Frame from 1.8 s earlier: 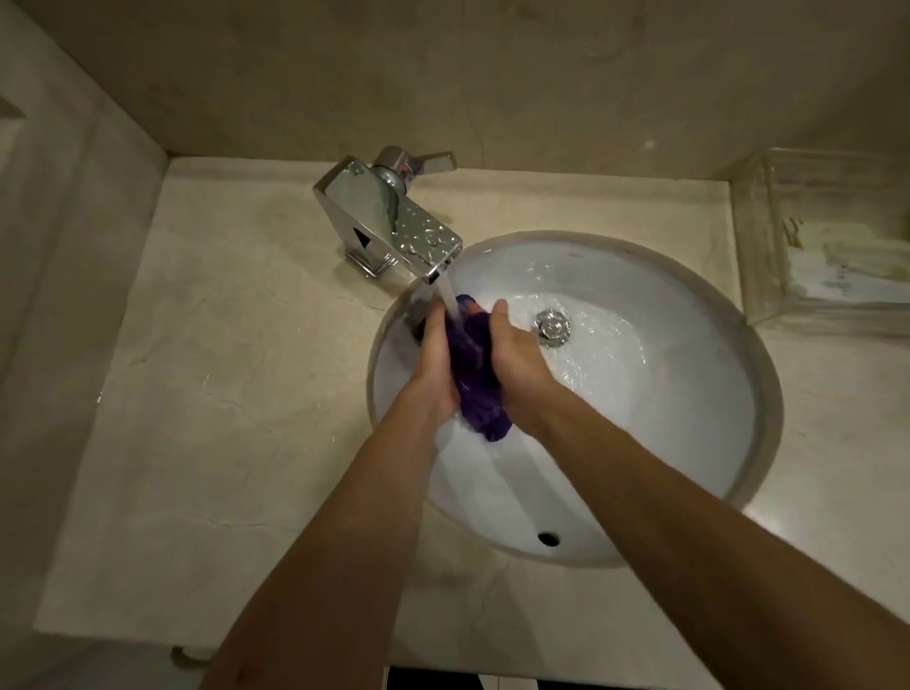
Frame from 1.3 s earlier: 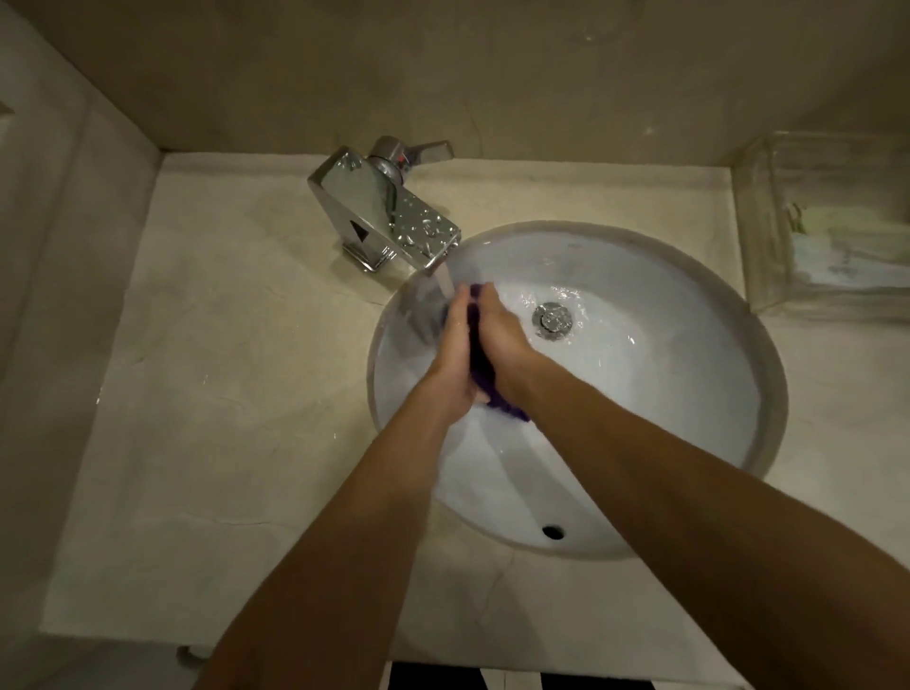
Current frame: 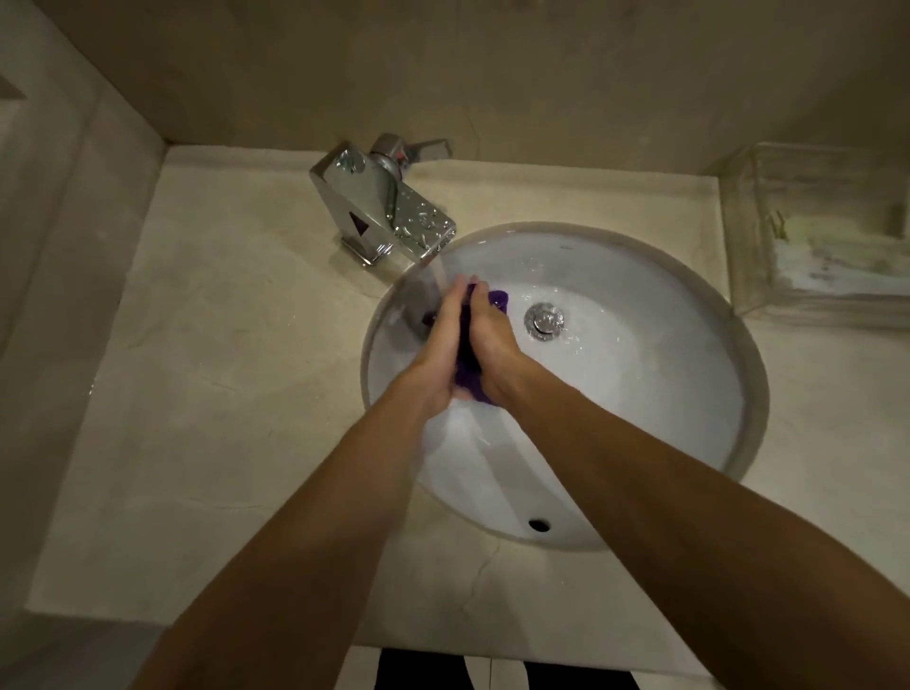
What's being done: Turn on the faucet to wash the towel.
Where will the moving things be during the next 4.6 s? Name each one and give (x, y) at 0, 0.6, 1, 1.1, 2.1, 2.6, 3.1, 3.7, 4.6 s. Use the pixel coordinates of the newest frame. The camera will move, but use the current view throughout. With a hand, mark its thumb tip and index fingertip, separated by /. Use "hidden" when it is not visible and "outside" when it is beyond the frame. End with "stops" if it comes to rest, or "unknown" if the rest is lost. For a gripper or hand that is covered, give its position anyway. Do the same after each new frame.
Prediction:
left hand: (470, 284)/(503, 315) (480, 288)/(502, 317) (470, 279)/(505, 314) (476, 282)/(501, 312) (469, 276)/(495, 312) (464, 291)/(475, 319) (466, 291)/(480, 320) (466, 300)/(468, 305) (489, 281)/(486, 303)
right hand: (473, 280)/(439, 311) (475, 288)/(447, 315) (470, 295)/(447, 320) (473, 291)/(444, 314) (467, 292)/(441, 314) (462, 293)/(435, 315) (463, 292)/(438, 312) (482, 321)/(484, 306) (450, 376)/(459, 343)

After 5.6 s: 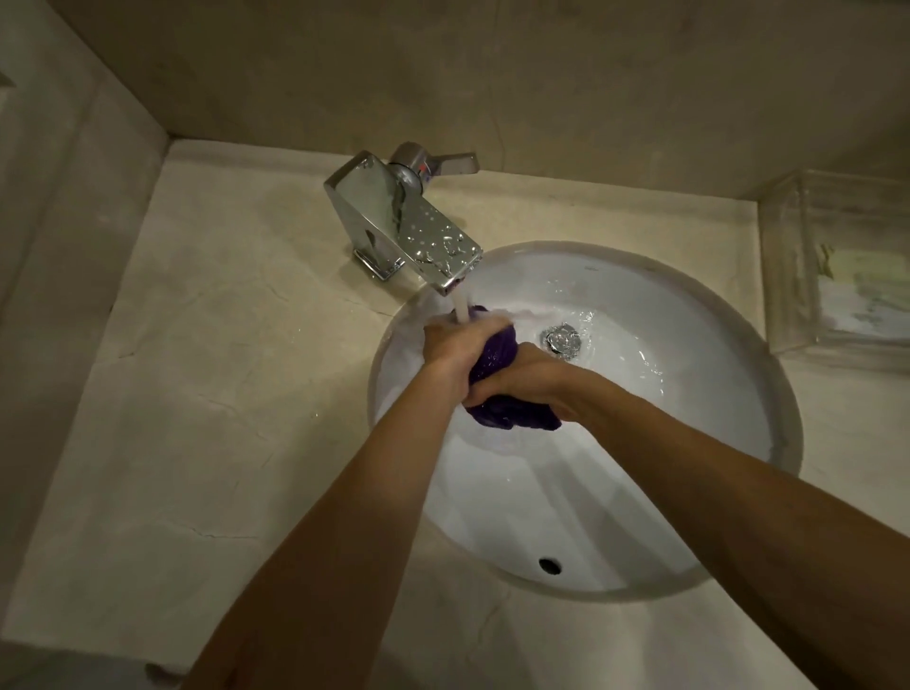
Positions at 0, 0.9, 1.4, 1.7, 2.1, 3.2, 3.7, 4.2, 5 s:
purple towel: (496, 368) (484, 368) (510, 371) (496, 381) (490, 383) (499, 357) (490, 367) (483, 361) (480, 359)
left hand: (517, 319)/(497, 321) (491, 325)/(484, 326) (493, 298)/(494, 326) (509, 319)/(494, 329) (493, 318)/(478, 335) (483, 298)/(494, 314) (500, 311)/(497, 321) (509, 310)/(491, 324) (485, 323)/(477, 327)
right hand: (469, 406)/(476, 392) (457, 408)/(469, 392) (490, 373)/(492, 379) (459, 400)/(475, 401) (457, 416)/(465, 402) (484, 372)/(494, 371) (458, 382)/(472, 391) (475, 398)/(480, 370) (462, 386)/(479, 376)

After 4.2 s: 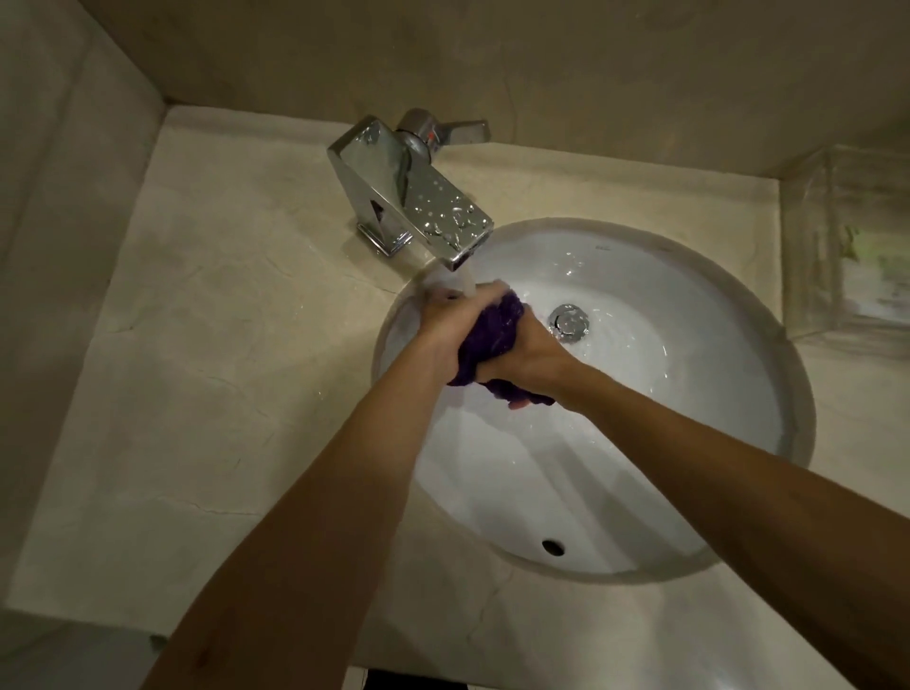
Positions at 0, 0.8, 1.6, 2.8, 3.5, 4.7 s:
purple towel: (489, 341) (486, 340) (501, 356) (477, 353) (503, 355) (494, 349)
left hand: (518, 289)/(498, 304) (492, 302)/(483, 307) (515, 306)/(500, 307) (506, 305)/(484, 303) (515, 284)/(506, 309) (507, 292)/(489, 307)
right hand: (480, 379)/(486, 351) (467, 366)/(485, 357) (471, 376)/(478, 380) (450, 385)/(475, 347) (475, 348)/(481, 369) (465, 374)/(477, 370)

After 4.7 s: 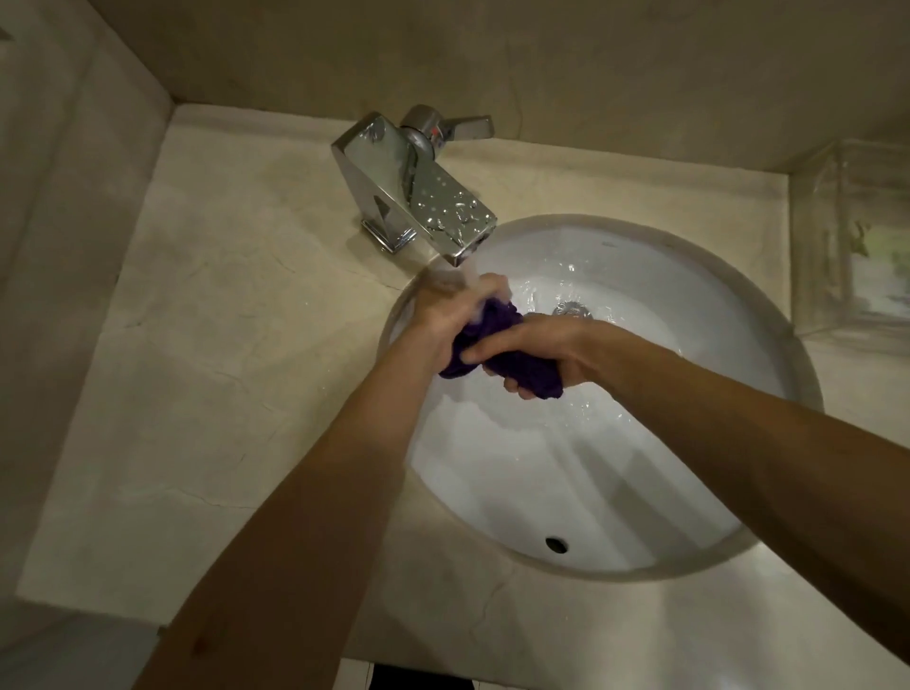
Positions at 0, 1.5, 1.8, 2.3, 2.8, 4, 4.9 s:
left hand: (510, 289)/(493, 304) (494, 297)/(486, 302) (495, 266)/(492, 279) (498, 297)/(488, 291) (527, 266)/(501, 278) (500, 269)/(489, 275) (502, 295)/(492, 290)
right hand: (468, 370)/(480, 366) (469, 379)/(486, 342) (483, 354)/(484, 359) (467, 377)/(469, 371) (478, 368)/(480, 367) (479, 354)/(480, 365) (473, 375)/(479, 367)

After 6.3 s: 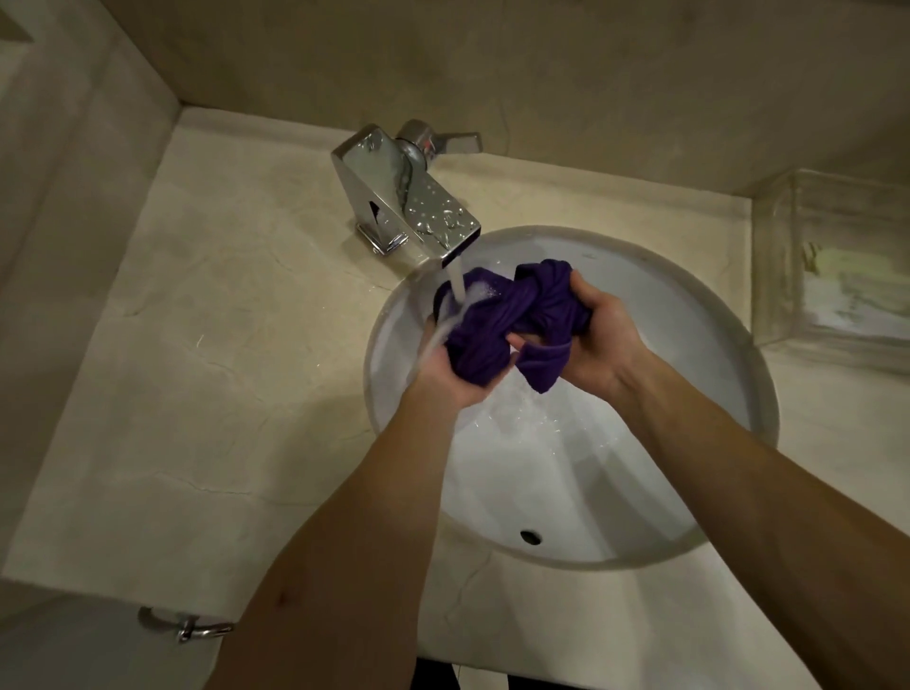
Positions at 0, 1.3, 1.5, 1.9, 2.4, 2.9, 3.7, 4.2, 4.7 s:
purple towel: (509, 320) (482, 342) (468, 348) (455, 362) (476, 348) (484, 356) (482, 351) (472, 356) (490, 356)
left hand: (485, 302)/(483, 305) (465, 294)/(490, 314) (457, 289)/(488, 318) (464, 292)/(491, 322) (473, 304)/(500, 333) (480, 302)/(510, 332) (476, 306)/(504, 332) (477, 301)/(501, 316) (466, 294)/(485, 325)
right hand: (568, 276)/(525, 286) (483, 281)/(459, 304) (475, 288)/(451, 308) (472, 302)/(452, 319) (488, 291)/(464, 308) (490, 294)/(470, 306) (484, 298)/(460, 313) (476, 295)/(460, 299) (485, 325)/(479, 332)

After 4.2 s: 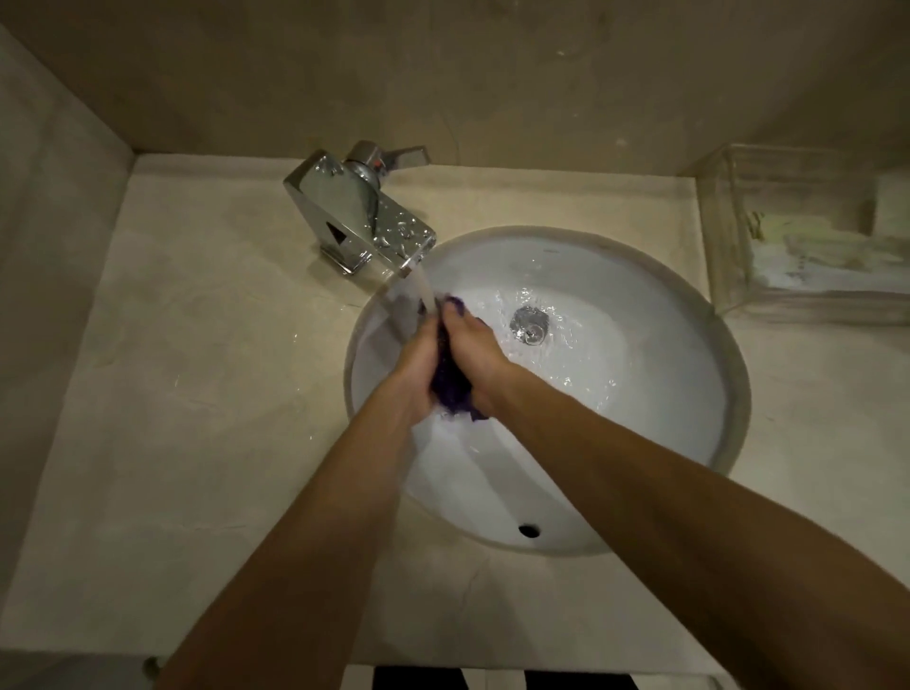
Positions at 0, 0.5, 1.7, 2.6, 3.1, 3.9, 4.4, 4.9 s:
purple towel: (449, 361) (466, 358) (462, 363) (457, 350) (449, 354) (444, 349) (463, 336) (454, 334)
left hand: (447, 307)/(473, 319) (435, 301)/(458, 329) (473, 296)/(468, 311) (463, 291)/(466, 303) (450, 312)/(449, 314) (452, 305)/(449, 310) (431, 298)/(465, 323) (441, 281)/(471, 303)
right hand: (445, 301)/(431, 307) (456, 329)/(453, 337) (434, 361)/(432, 371) (439, 334)/(438, 355) (423, 381)/(438, 359) (424, 385)/(439, 359) (469, 302)/(456, 324) (444, 297)/(433, 315)

